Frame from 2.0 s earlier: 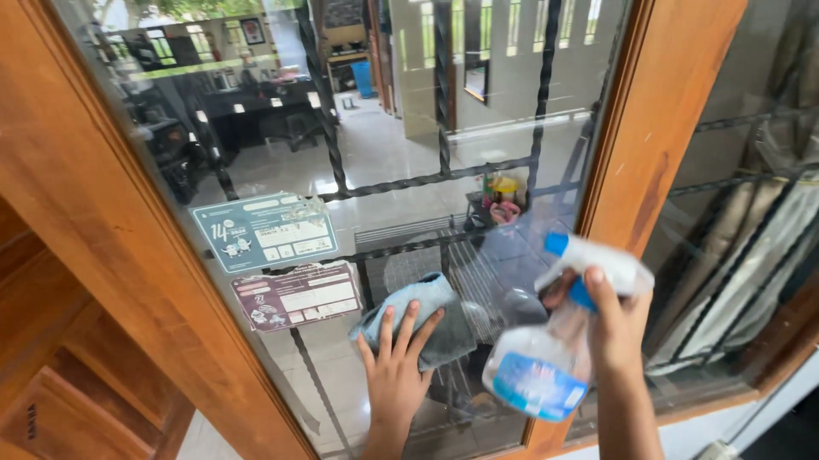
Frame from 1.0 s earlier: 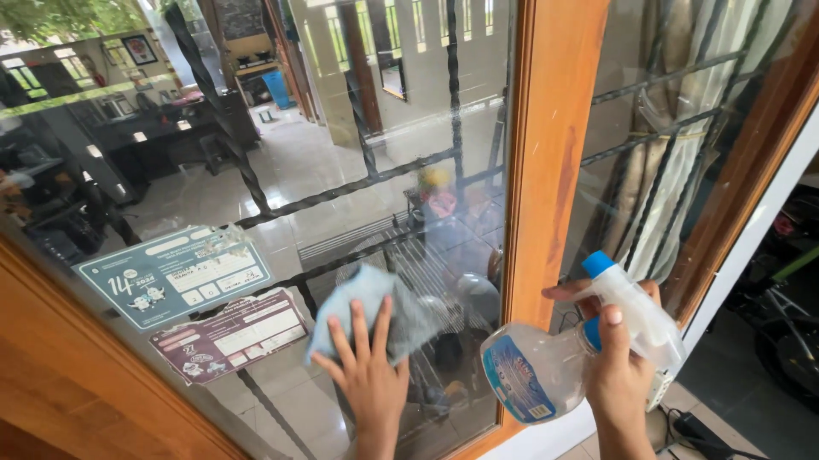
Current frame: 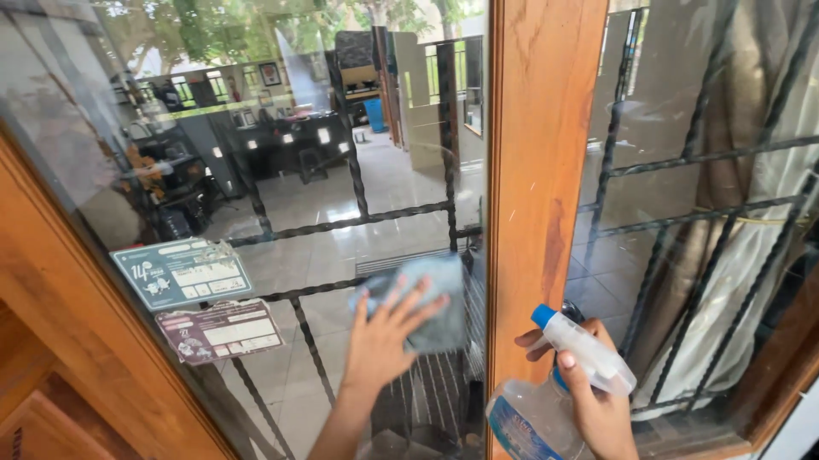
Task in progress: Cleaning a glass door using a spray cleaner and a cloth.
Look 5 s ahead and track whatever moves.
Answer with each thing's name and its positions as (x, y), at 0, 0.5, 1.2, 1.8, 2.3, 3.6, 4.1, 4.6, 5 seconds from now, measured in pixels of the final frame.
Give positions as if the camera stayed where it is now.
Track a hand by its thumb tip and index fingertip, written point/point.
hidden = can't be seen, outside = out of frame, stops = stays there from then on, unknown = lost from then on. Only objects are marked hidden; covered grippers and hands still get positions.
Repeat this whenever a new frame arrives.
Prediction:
light blue cleaning cloth: (416, 304) (328, 89) (311, 73) (434, 203) (299, 35) (378, 247) outside (407, 181) outside
clear spray bottle with blue nozzle: (555, 390) (573, 386) (577, 246) (568, 134) (545, 143) (534, 145) (528, 151) stops
left hand: (418, 345)/(442, 291) (390, 139)/(368, 69) (352, 133)/(353, 51) (412, 264)/(466, 214) (318, 80)/(292, 9) (345, 309)/(397, 250) (317, 49)/outside (364, 223)/(435, 195) (332, 29)/outside
right hand: (562, 349)/(558, 341) (581, 340)/(575, 336) (556, 188)/(540, 179) (600, 14)/(569, 69) (565, 28)/(535, 80) (558, 38)/(530, 80) (550, 38)/(524, 79) stops

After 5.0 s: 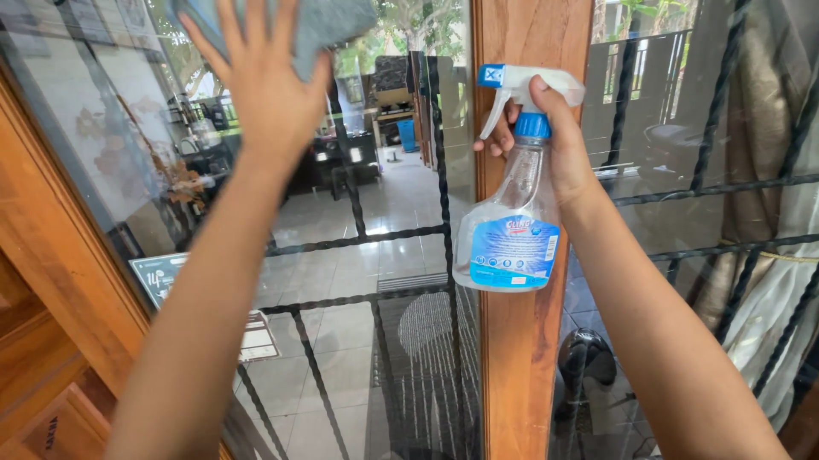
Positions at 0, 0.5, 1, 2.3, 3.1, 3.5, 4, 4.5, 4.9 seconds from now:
light blue cleaning cloth: (284, 23) (375, 319) (185, 127) (213, 320) (241, 323) (276, 334) (351, 298) (288, 201) (339, 317)
clear spray bottle with blue nozzle: (518, 185) (519, 187) (521, 178) (356, 371) outside outside outside (486, 445) (517, 429)
left hand: (337, 69)/outside (323, 338)/(393, 331) (261, 181)/(224, 118) (253, 371)/(224, 312) (279, 374)/(248, 317) (301, 387)/(284, 327) (374, 363)/(364, 297) (344, 261)/(316, 200) (379, 352)/(357, 300)
right hand: (540, 78)/(516, 118) (536, 77)/(513, 118) (551, 77)/(529, 123) (387, 306)/(387, 297) (352, 454)/(370, 445) (359, 441)/(378, 439) (455, 411)/(461, 406) (505, 388)/(502, 381) (547, 381)/(545, 378)

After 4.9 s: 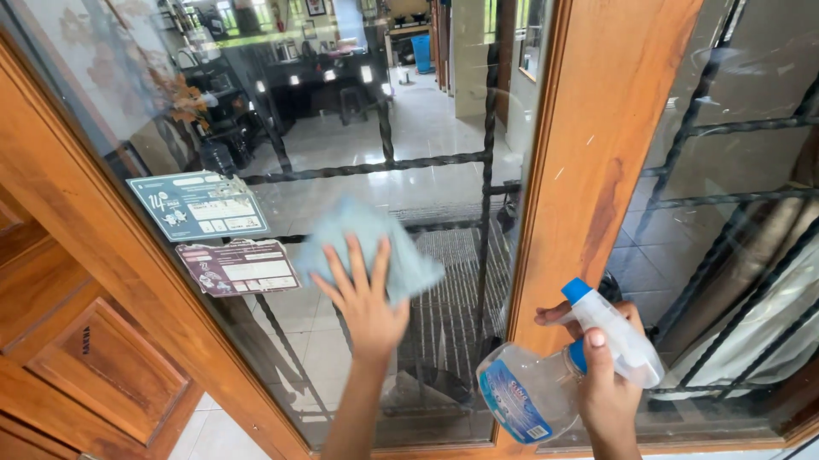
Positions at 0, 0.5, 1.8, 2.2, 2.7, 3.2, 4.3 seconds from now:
light blue cleaning cloth: (365, 253) (345, 55) (465, 314) (340, 221) (367, 322) (264, 196) (351, 160)
clear spray bottle with blue nozzle: (554, 372) (575, 374) (565, 395) (546, 408) (482, 402) (454, 338) (488, 348)
left hand: (405, 290)/(384, 237) (418, 109)/(366, 42) (459, 355)/(493, 309) (380, 274)/(378, 217) (383, 356)/(383, 307) (323, 240)/(276, 182) (395, 222)/(383, 159)
right hand: (593, 328)/(587, 324) (618, 327)/(605, 318) (595, 348)/(590, 340) (566, 360)/(561, 349) (488, 344)/(488, 338) (472, 282)/(477, 275) (517, 294)/(516, 291)

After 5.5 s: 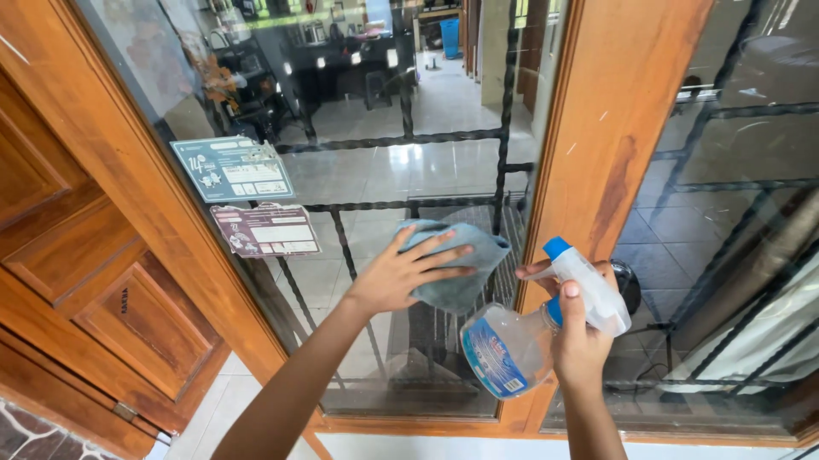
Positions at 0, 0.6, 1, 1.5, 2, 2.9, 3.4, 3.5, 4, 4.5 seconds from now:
light blue cleaning cloth: (450, 263) (433, 276) (381, 298) (351, 272) (321, 253) (476, 49) (408, 231) (453, 25) (362, 244) hidden
clear spray bottle with blue nozzle: (532, 327) (475, 378) (416, 382) (362, 346) (321, 316) (303, 314) (301, 299) (306, 303) (312, 317) (279, 328)
left hand: (421, 306)/(473, 270) (413, 287)/(399, 264) (372, 319)/(384, 318) (374, 383)/(376, 294) (325, 331)/(337, 286) (309, 307)/(327, 302) (295, 293)/(302, 275) (300, 297)/(304, 275) (302, 309)/(301, 287) (262, 312)/(265, 285)
right hand: (569, 279)/(562, 274) (468, 324)/(479, 288) (412, 334)/(421, 302) (356, 307)/(375, 284) (305, 310)/(328, 260) (452, 110)/(448, 53) (439, 259)/(387, 252) (459, 63)/(423, 26) (413, 254)/(362, 256) (356, 25)/outside

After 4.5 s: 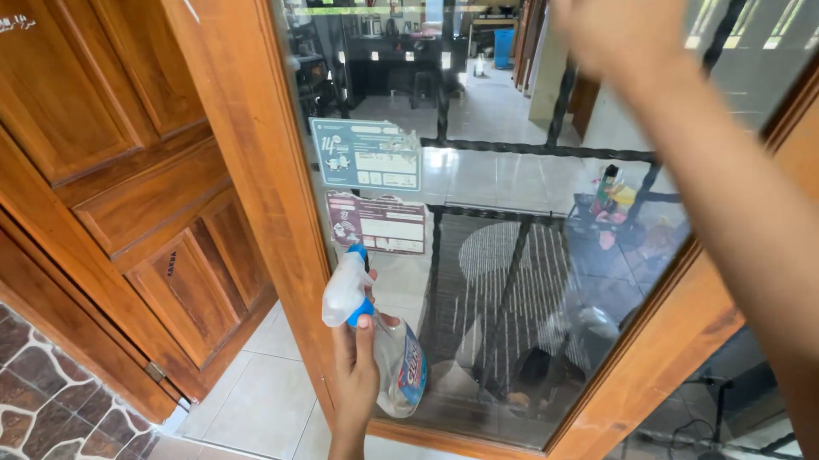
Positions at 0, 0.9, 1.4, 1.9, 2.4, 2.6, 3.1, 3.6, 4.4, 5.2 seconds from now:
light blue cleaning cloth: hidden hidden (453, 256) (555, 234) (672, 107) (689, 116) (583, 276) (456, 311) (434, 273) (408, 233)
clear spray bottle with blue nozzle: (376, 332) (303, 304) (305, 314) (329, 316) (375, 312) (394, 316) (400, 337) (385, 377) (349, 365) (307, 357)
left hand: (364, 314)/(362, 284) (298, 284)/(306, 256) (306, 301)/(315, 276) (336, 302)/(347, 279) (380, 302)/(390, 278) (397, 305)/(405, 281) (419, 328)/(403, 303) (399, 361)/(378, 334) (367, 353)/(350, 328) (327, 344)/(318, 326)

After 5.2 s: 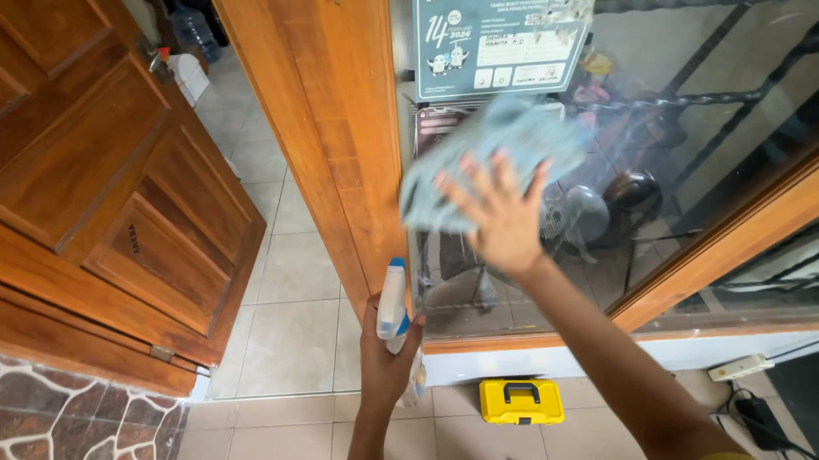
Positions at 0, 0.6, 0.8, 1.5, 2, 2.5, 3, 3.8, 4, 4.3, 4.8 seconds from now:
light blue cleaning cloth: (493, 164) (575, 210) (716, 122) (670, 191) (643, 242) (714, 177) (611, 245) (662, 228) (572, 244) (523, 264) (559, 256)
clear spray bottle with blue nozzle: (402, 335) (406, 332) (415, 327) (433, 323) (459, 315) (475, 307) (450, 306) (370, 280) (372, 284) (385, 291) (405, 292)
left hand: (423, 316)/(400, 296) (425, 325)/(413, 298) (437, 319)/(425, 289) (453, 323)/(444, 291) (482, 311)/(471, 280) (498, 302)/(483, 271) (471, 301)/(460, 270) (384, 292)/(397, 261) (387, 295)/(400, 263) (400, 302)/(411, 270) (422, 299)/(429, 268)
right hand: (471, 212)/(442, 176) (542, 242)/(536, 206) (619, 165)/(683, 124) (607, 198)/(664, 176) (589, 251)/(643, 234) (640, 192)/(701, 161) (558, 259)/(592, 228) (634, 229)/(648, 227) (524, 244)/(559, 244) (482, 267)/(517, 256) (513, 260)/(552, 253)

